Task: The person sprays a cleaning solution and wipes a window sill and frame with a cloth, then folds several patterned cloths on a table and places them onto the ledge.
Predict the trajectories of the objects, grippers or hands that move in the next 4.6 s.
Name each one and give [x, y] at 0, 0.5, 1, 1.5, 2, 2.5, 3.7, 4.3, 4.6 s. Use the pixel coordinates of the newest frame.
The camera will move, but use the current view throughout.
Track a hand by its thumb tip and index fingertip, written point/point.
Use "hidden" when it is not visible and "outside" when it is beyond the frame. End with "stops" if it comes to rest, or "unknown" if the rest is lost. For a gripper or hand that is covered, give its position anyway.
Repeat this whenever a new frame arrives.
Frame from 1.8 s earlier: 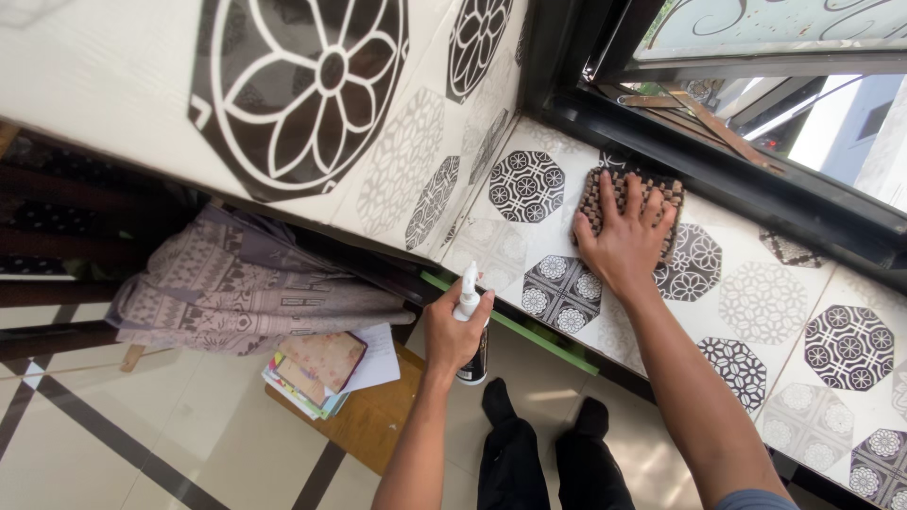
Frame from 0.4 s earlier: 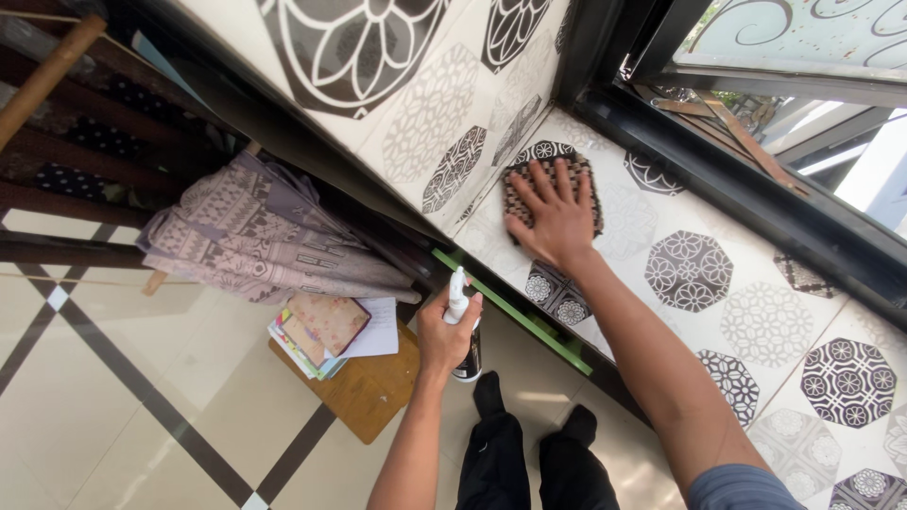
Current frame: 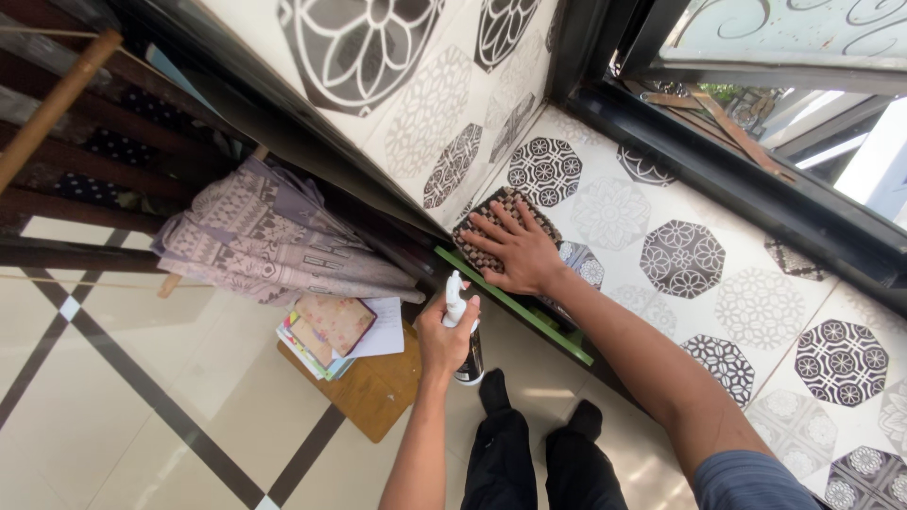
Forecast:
dark spray bottle with white trigger: [462, 331] [462, 323] [462, 322] [509, 310] [579, 333] [614, 284] [490, 321] [476, 333] [495, 314]
brown and black woven cloth: [506, 238] [510, 226] [533, 188] [558, 156] [733, 261] [732, 267] [675, 253] [579, 285] [686, 274]
left hand: [476, 300]/[470, 287] [475, 287]/[473, 273] [478, 291]/[476, 271] [528, 283]/[518, 251] [609, 310]/[605, 301] [660, 276]/[654, 260] [513, 297]/[510, 275] [498, 306]/[496, 285] [519, 286]/[517, 265]
right hand: [481, 272]/[461, 231] [477, 263]/[460, 229] [498, 221]/[491, 184] [519, 169]/[526, 132] [696, 246]/[727, 220] [697, 241]/[740, 220] [634, 243]/[672, 212] [539, 290]/[559, 251] [642, 261]/[682, 230]

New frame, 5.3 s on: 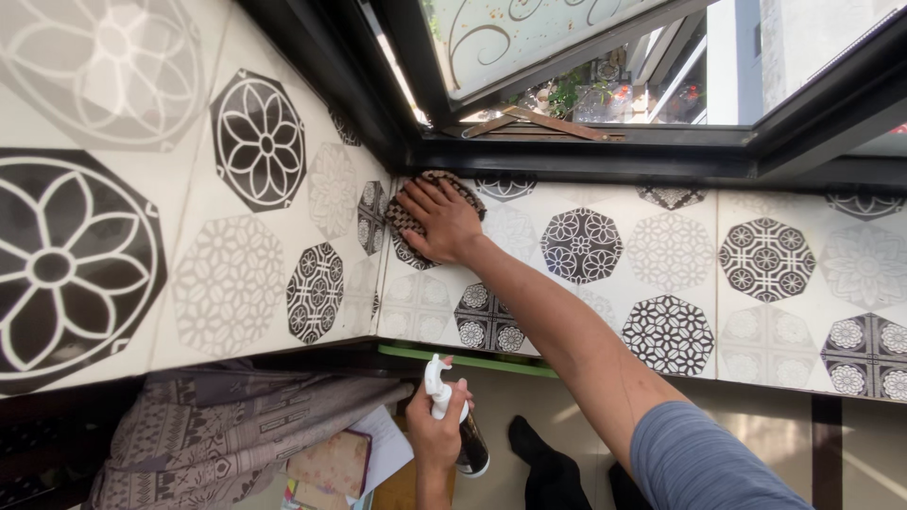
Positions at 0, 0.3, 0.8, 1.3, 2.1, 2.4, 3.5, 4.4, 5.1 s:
dark spray bottle with white trigger: [458, 419] [493, 384] [543, 369] [530, 373] [529, 308] [508, 288] [518, 299] stops
brown and black woven cloth: [434, 214] [493, 222] [689, 235] [602, 244] [695, 285] [687, 256] [620, 319] [724, 341] [734, 304]
left hand: [463, 384]/[452, 359] [497, 351]/[487, 328] [552, 335]/[545, 312] [540, 339]/[531, 318] [551, 290]/[514, 257] [530, 273]/[474, 242] [541, 333]/[476, 312] [612, 324]/[596, 283] [608, 321]/[600, 279]
right hand: [404, 232]/[399, 192] [464, 242]/[459, 200] [648, 236]/[671, 196] [563, 253]/[583, 207] [650, 283]/[676, 240] [639, 255]/[667, 215] [580, 332]/[593, 286] [676, 345]/[694, 298] [687, 312]/[707, 268]

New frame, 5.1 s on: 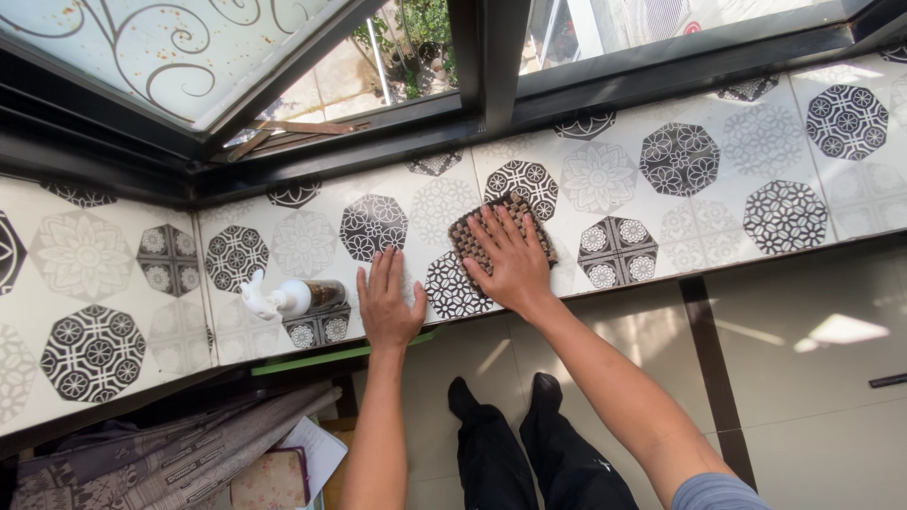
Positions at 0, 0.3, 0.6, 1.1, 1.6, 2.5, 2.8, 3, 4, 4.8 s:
dark spray bottle with white trigger: [296, 297] [296, 297] [296, 297] [296, 297] [298, 296] [276, 349] [236, 381] [233, 380] [219, 318] [220, 317]
brown and black woven cloth: [502, 241] [576, 248] [547, 198] [463, 279] [412, 258] [365, 239] [299, 261] [271, 249] [294, 249] [241, 230]
left hand: [415, 285]/[396, 251] [415, 284]/[398, 251] [417, 286]/[396, 253] [395, 310]/[386, 298] [324, 281]/[260, 273] [275, 327]/[265, 312] [231, 356]/[216, 348] [227, 357]/[208, 351] [201, 277]/[205, 296] [200, 275]/[208, 292]
right hand: [468, 259]/[474, 216] [539, 262]/[548, 218] [509, 207]/[523, 165] [430, 297]/[433, 254] [381, 279]/[376, 237] [330, 255]/[336, 213] [265, 278]/[274, 240] [235, 274]/[249, 237] [282, 273]/[267, 251] [230, 265]/[209, 237]

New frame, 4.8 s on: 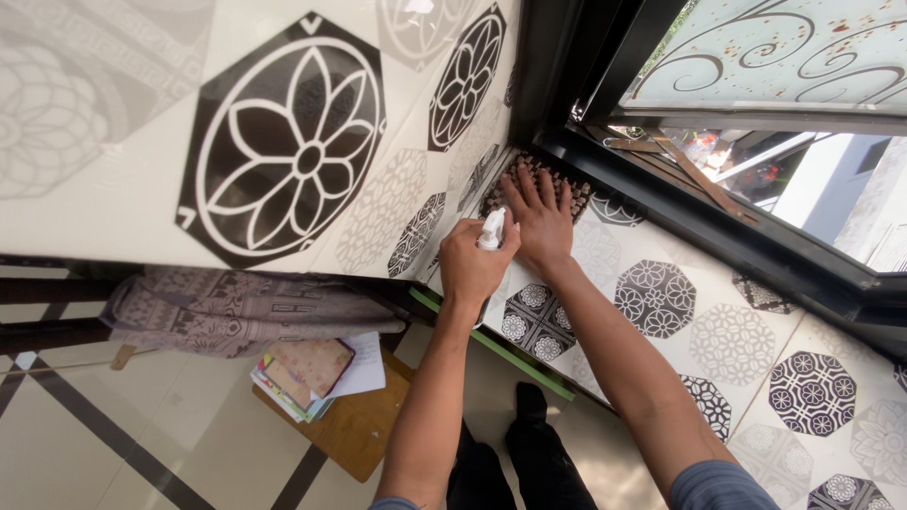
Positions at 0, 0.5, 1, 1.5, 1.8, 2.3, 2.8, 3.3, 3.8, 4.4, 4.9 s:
dark spray bottle with white trigger: [483, 262] [449, 366] [445, 377] [466, 373] [488, 378] [575, 351] [593, 266] [596, 202] [584, 193] [574, 194] [587, 198]
brown and black woven cloth: [539, 195] [511, 216] [484, 266] [528, 195] [551, 203] [687, 290] [645, 258] [647, 259] [740, 175] [682, 120] [702, 134]
left hand: [515, 225]/[499, 238] [474, 341]/[459, 329] [468, 355]/[454, 339] [492, 348]/[480, 334] [517, 354]/[505, 340] [619, 346]/[613, 324] [638, 250]/[625, 232] [649, 177]/[624, 174] [638, 172]/[615, 162] [620, 175]/[602, 162] [638, 177]/[620, 161]
right hand: [504, 214]/[506, 176] [475, 232]/[483, 192] [450, 286]/[450, 245] [490, 201]/[509, 159] [511, 215]/[531, 176] [623, 294]/[671, 252] [604, 267]/[619, 236] [608, 270]/[625, 236] [689, 193]/[715, 175] [652, 144]/[654, 119] [678, 157]/[672, 127]

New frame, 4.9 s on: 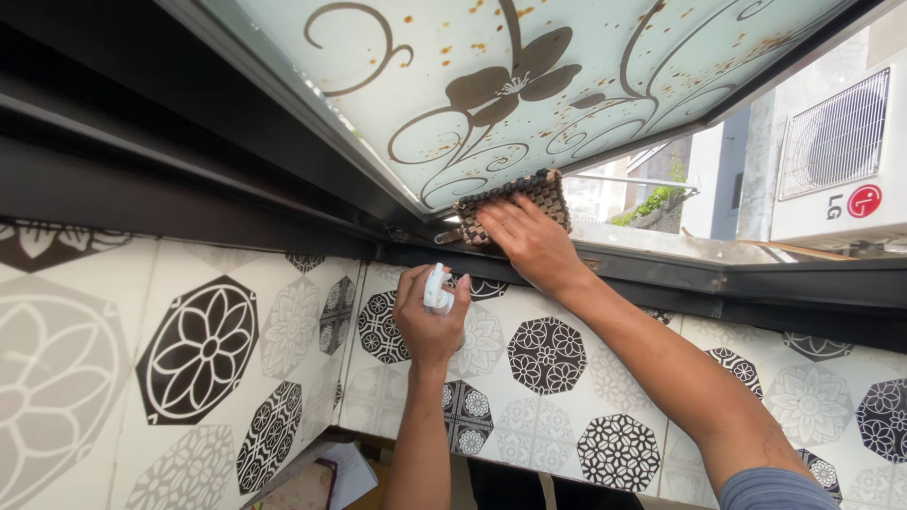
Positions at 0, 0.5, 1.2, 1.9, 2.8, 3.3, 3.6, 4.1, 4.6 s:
dark spray bottle with white trigger: [441, 300] [438, 304] [505, 293] [522, 325] [510, 428] [556, 446] [574, 455] [703, 469] [719, 474]
brown and black woven cloth: [513, 208] [664, 159] [556, 203] [646, 173] [564, 370] [713, 367] [667, 417] [796, 391] [818, 456]
left hand: [466, 280]/[446, 269] [462, 284]/[445, 273] [531, 272]/[515, 259] [546, 310]/[535, 295] [528, 414]/[523, 392] [577, 436]/[570, 409] [597, 440]/[583, 419] [729, 456]/[717, 432] [742, 455]/[730, 433]
right hand: [503, 235]/[484, 212] [657, 185]/[636, 155] [545, 225]/[523, 200] [619, 185]/[617, 156] [529, 406]/[539, 355] [662, 376]/[688, 335] [621, 436]/[642, 392] [743, 394]/[774, 357] [772, 480]/[788, 431]

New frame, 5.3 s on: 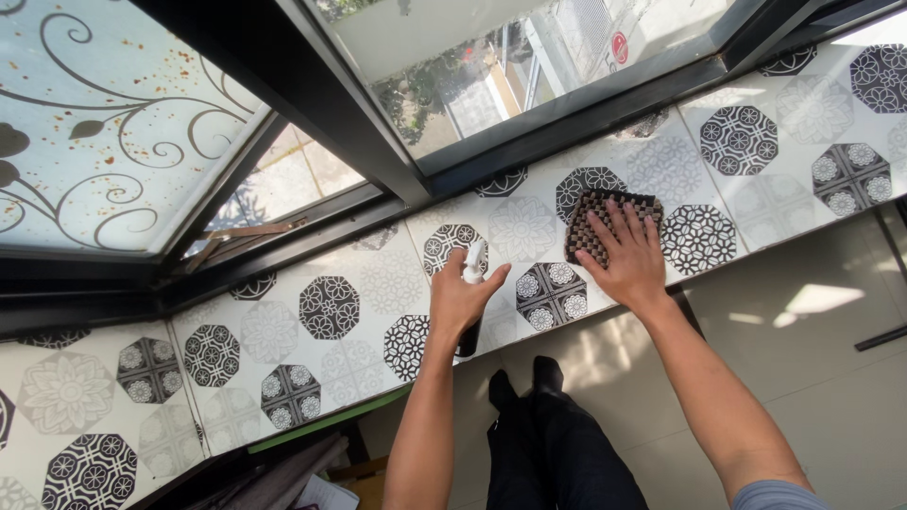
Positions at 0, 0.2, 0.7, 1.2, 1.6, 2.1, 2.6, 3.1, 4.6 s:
dark spray bottle with white trigger: [471, 297] [460, 297] [443, 307] [477, 294] [491, 294] [581, 260] [575, 253] [547, 268] [587, 234]
brown and black woven cloth: [614, 228] [599, 206] [525, 275] [603, 183] [584, 242] [681, 159] [666, 215] [586, 175] [642, 213]
left hand: [506, 269]/[477, 272] [493, 270]/[470, 282] [484, 282]/[463, 282] [519, 267]/[499, 270] [527, 258]/[509, 256] [618, 217]/[595, 228] [589, 207]/[571, 214] [555, 251]/[537, 236] [605, 230]/[570, 205]
right hand: [580, 255]/[593, 214] [560, 228]/[581, 187] [503, 308]/[503, 263] [565, 205]/[583, 162] [556, 272]/[558, 225] [639, 186]/[656, 141] [641, 249]/[638, 207] [562, 211]/[556, 167] [624, 234]/[613, 204]

